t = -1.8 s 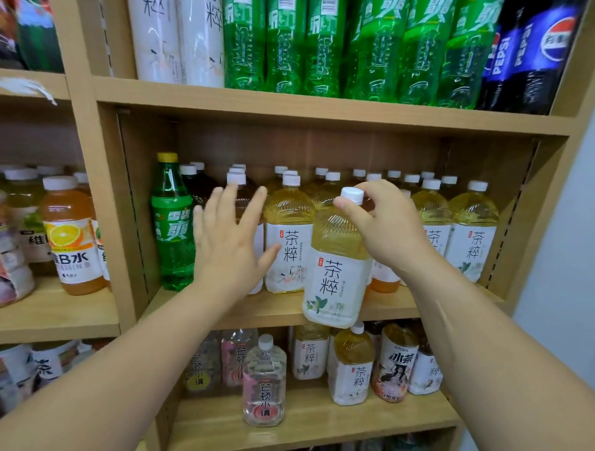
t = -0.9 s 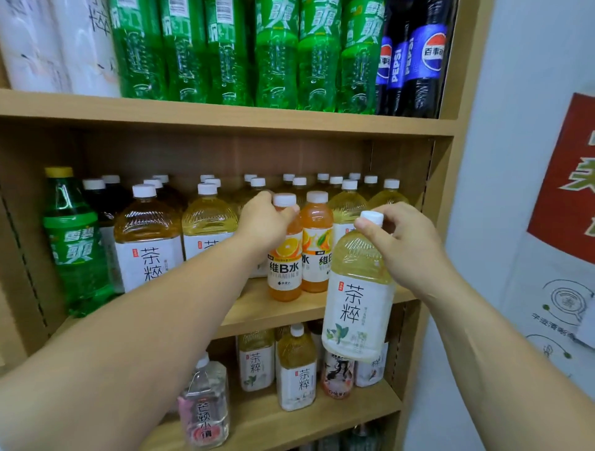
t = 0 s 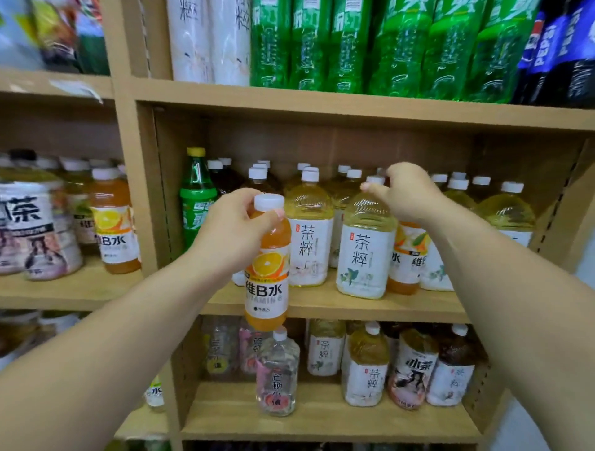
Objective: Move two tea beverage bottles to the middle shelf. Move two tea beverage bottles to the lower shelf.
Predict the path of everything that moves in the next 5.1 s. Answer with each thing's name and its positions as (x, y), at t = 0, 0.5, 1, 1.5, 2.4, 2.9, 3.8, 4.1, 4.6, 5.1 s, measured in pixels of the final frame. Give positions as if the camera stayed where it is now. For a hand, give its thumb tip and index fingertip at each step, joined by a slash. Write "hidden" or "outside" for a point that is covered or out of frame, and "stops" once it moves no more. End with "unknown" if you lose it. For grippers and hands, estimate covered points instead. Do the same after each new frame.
orange vitamin B water bottle: (267, 263) (294, 260) (289, 263) (192, 278) (55, 237) (76, 234) (94, 237) stops
orange vitamin B water bottle: (406, 256) (406, 256) (411, 247) (306, 266) (107, 234) (127, 236) (127, 237) (127, 237) (127, 237) hidden
left hand: (282, 205)/(280, 198) (306, 202)/(305, 196) (300, 205)/(299, 198) (199, 210)/(203, 200) (47, 183)/(46, 180) (69, 226)/(65, 183) (44, 288)/(28, 237) outside outside outside
right hand: (360, 181)/(384, 192) (392, 179)/(415, 181) (404, 213)/(410, 192) (296, 181)/(301, 181) (59, 173)/(93, 158) (82, 191)/(105, 164) (77, 230)/(83, 181) outside outside outside

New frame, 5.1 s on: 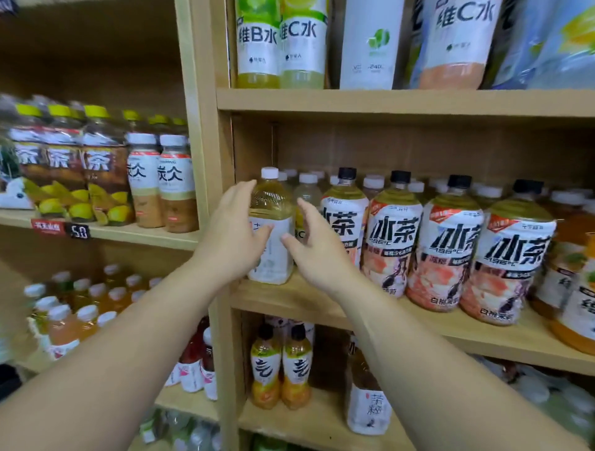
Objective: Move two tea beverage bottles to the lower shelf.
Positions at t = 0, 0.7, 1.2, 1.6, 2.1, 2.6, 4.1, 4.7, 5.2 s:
yellow-green tea bottle with white leaf label: (271, 228) (265, 243) (285, 380) outside outside outside outside outside outside
dark brown tea bottle with white parrot label: (368, 391) (368, 391) (368, 391) (368, 391) (371, 402) outside outside outside outside
left hand: (268, 220)/(252, 177) (239, 234)/(229, 197) (287, 381)/(280, 315) outside/(256, 401) outside/(238, 419) outside/(284, 434) outside outside outside
right hand: (283, 233)/(295, 198) (252, 250)/(285, 201) (293, 394)/(308, 320) (361, 398)/(394, 359) (357, 411)/(380, 372) outside/(429, 418) outside outside outside

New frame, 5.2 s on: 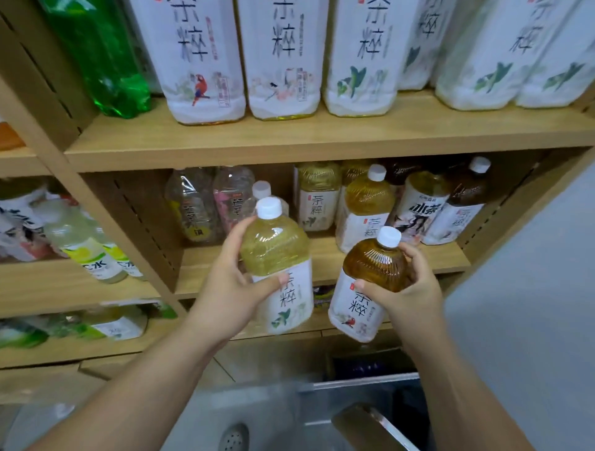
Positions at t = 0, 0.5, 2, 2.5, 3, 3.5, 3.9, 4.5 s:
yellow-green tea bottle with white leaf label: (278, 268) (326, 226) (325, 212) stops
dark brown tea bottle with white parrot label: (369, 285) (522, 310) (511, 265) (454, 266) (422, 253) (551, 232) (553, 226) (517, 236)
black-capped peach iced tea bottle: (418, 203) (418, 203) (418, 203) (418, 203) (412, 209) (470, 270) (511, 306) (486, 312)
left hand: (285, 280)/(266, 223) (336, 231)/(312, 203) (405, 295)/(377, 239) (372, 289)/(360, 258) (354, 287)/(340, 254) (416, 260)/(400, 226) (435, 240)/(416, 214) (419, 240)/(393, 246)
right hand: (355, 286)/(388, 241) (423, 316)/(464, 275) (413, 298)/(435, 247) (435, 203)/(453, 185) (400, 210)/(432, 190) (458, 266)/(498, 237) (496, 304)/(540, 279) (476, 311)/(514, 283)

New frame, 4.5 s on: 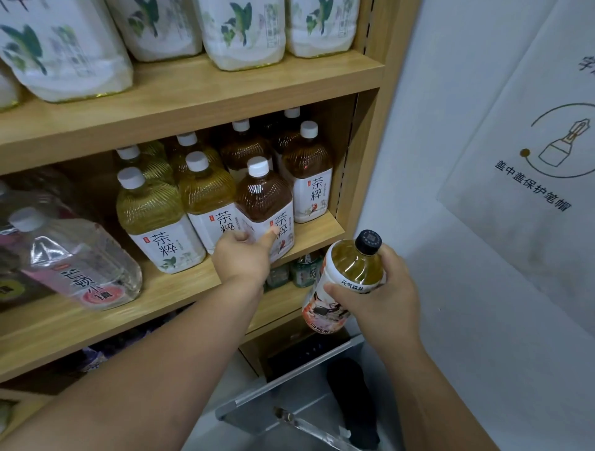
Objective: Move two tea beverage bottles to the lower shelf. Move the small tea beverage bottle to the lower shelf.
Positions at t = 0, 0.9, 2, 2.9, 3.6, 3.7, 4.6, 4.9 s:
dark brown tea bottle with white parrot label: (266, 210) (264, 184) hidden hidden hidden hidden hidden hidden
black-capped peach iced tea bottle: (341, 283) (344, 288) outside outside outside outside outside outside
left hand: (274, 223)/(252, 237) (275, 206)/(282, 218) outside outside outside outside unknown
right hand: (324, 287)/(354, 247) (327, 297)/(355, 251) outside outside outside outside unknown

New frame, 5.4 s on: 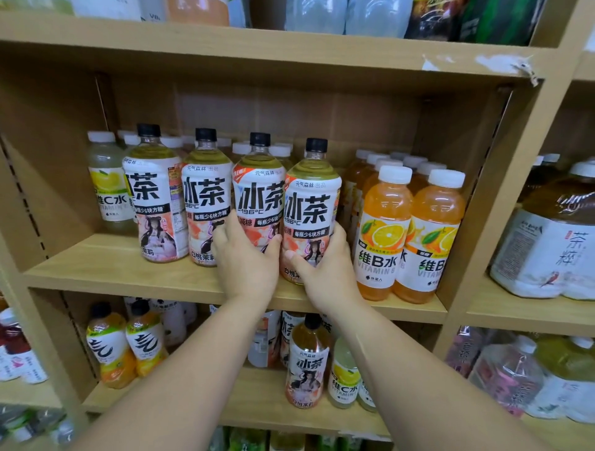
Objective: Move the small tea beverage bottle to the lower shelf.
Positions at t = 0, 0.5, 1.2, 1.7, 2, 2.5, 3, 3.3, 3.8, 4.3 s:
black-capped peach iced tea bottle: (258, 203) (258, 209) (247, 225) (170, 281) (125, 346) (162, 387) (201, 350) (210, 349) stops
black-capped peach iced tea bottle: (310, 212) (311, 216) (304, 216) (303, 218) (294, 227) (279, 356) (271, 395) (258, 384) (254, 362) (259, 357)
left hand: (275, 235)/(233, 210) (278, 235)/(236, 213) (276, 252)/(241, 222) (195, 329)/(178, 273) (138, 398)/(137, 339) (167, 430)/(165, 377) (209, 381)/(195, 347) (219, 380)/(204, 347) (218, 380)/(206, 346) (209, 383)/(204, 351)
right hand: (286, 254)/(324, 219) (295, 257)/(324, 216) (290, 254)/(320, 219) (273, 260)/(311, 226) (258, 266)/(297, 241) (234, 396)/(283, 358) (243, 438)/(278, 401) (233, 422)/(270, 388) (231, 388)/(265, 361) (238, 385)/(267, 369)

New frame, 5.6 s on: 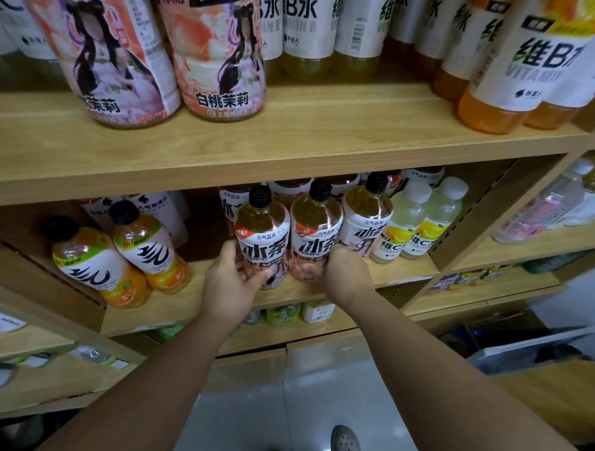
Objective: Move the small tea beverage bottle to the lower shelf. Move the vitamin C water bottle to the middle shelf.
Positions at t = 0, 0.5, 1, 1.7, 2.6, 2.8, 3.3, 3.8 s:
pale lemon vitamin C water bottle: (400, 223) (400, 223) (400, 223) (404, 233) (365, 281) (237, 248) hidden outside
pale lemon vitamin C water bottle: (434, 219) (434, 219) (434, 219) (459, 233) (469, 262) (455, 231) outside outside
left hand: (272, 270)/(248, 242) (268, 275)/(237, 258) (436, 238)/(420, 190) (426, 222)/(409, 200) (380, 222)/(370, 204) (178, 106)/(164, 91) unknown
right hand: (302, 265)/(328, 264) (328, 266)/(349, 269) (456, 211)/(469, 182) (462, 226)/(467, 208) (485, 212)/(474, 183) (471, 147)/(494, 104) unknown

